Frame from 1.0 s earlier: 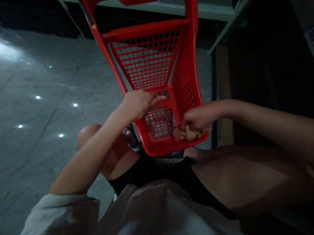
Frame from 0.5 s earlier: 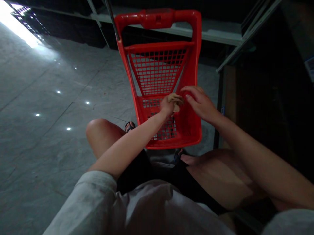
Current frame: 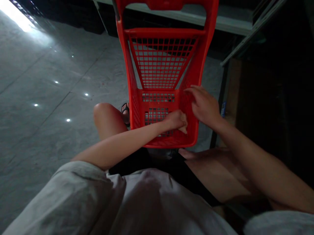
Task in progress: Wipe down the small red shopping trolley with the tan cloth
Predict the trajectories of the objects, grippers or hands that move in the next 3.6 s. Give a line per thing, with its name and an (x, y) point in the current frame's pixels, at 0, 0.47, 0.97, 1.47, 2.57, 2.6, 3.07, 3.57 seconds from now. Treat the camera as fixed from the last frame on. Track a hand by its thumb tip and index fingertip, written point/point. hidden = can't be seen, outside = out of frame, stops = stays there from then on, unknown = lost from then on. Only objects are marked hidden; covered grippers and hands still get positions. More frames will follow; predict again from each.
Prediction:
tan cloth: (184, 127) (202, 156) (198, 148) (182, 142) hidden hidden (250, 74) (191, 106)
small red shopping trolley: (161, 88) (170, 100) (174, 103) (172, 102) (173, 104) stops
left hand: (186, 123)/(185, 117) (199, 163)/(200, 163) (199, 148)/(199, 147) (183, 143)/(183, 139) unknown
right hand: (191, 99)/(182, 91) (201, 104)/(193, 96) (214, 102)/(209, 87) (206, 102)/(207, 85) (230, 89)/(230, 75) (228, 89)/(229, 74) (220, 94)/(236, 75) (218, 96)/(235, 76)

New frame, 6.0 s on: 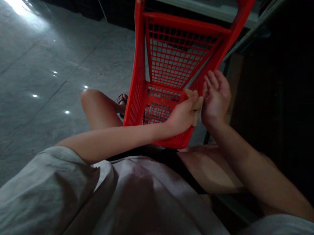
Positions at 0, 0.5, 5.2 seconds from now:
tan cloth: (196, 104) (174, 135) hidden
left hand: (194, 109)/(204, 99) (175, 132)/(177, 134) unknown
right hand: (206, 88)/(212, 71) (207, 87)/(212, 75) (187, 100)/(186, 104)

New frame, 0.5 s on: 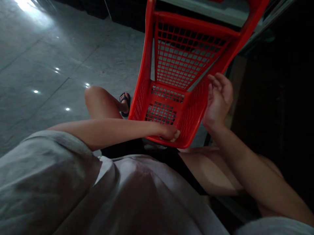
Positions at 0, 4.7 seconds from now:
right hand: (212, 89)/(217, 76) (191, 101)/(189, 105)

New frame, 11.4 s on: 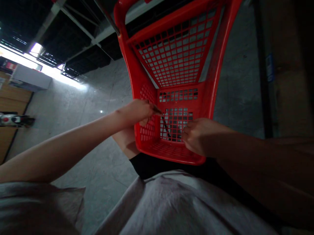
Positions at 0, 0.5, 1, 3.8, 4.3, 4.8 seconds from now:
tan cloth: hidden (148, 122) (161, 133) (153, 82) (154, 97) (154, 105)
small red shopping trolley: (177, 88) (173, 89) (173, 92) (173, 91) (167, 91) (170, 91)
right hand: (186, 140)/(190, 143) (185, 140)/(191, 143) (183, 141)/(187, 141) (150, 90)/(151, 79) unknown

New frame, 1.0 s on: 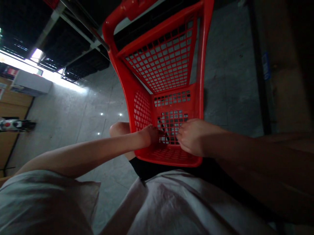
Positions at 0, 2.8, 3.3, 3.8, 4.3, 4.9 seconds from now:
tan cloth: (158, 134) (148, 85) (150, 98) (151, 106) (151, 110) (121, 69)
small red shopping trolley: (168, 93) (167, 93) (160, 94) (164, 93) (166, 95) (165, 97)
left hand: (154, 136)/(160, 138) (146, 100)/(146, 83) (121, 78)/(123, 68) (122, 83)/(129, 77) (122, 84)/(129, 76) (120, 82)/(103, 62)
right hand: (179, 142)/(183, 142) (145, 92)/(146, 81) unknown

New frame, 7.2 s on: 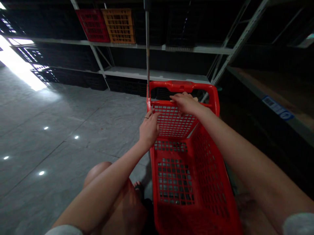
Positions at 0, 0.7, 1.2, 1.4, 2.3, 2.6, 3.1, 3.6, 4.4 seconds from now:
tan cloth: (189, 102) (200, 109) (197, 114) (196, 116) (177, 129) (175, 123) (166, 141) (161, 111) (158, 122)
left hand: (155, 122)/(163, 114) (165, 122)/(166, 122) (165, 126)/(165, 127) (165, 126)/(165, 127) (166, 126)/(165, 126) (166, 126)/(165, 127) (167, 126)/(167, 125) (151, 111)/(156, 109) (145, 106)/(152, 104)
right hand: (177, 105)/(170, 98) (198, 115)/(200, 105) unknown

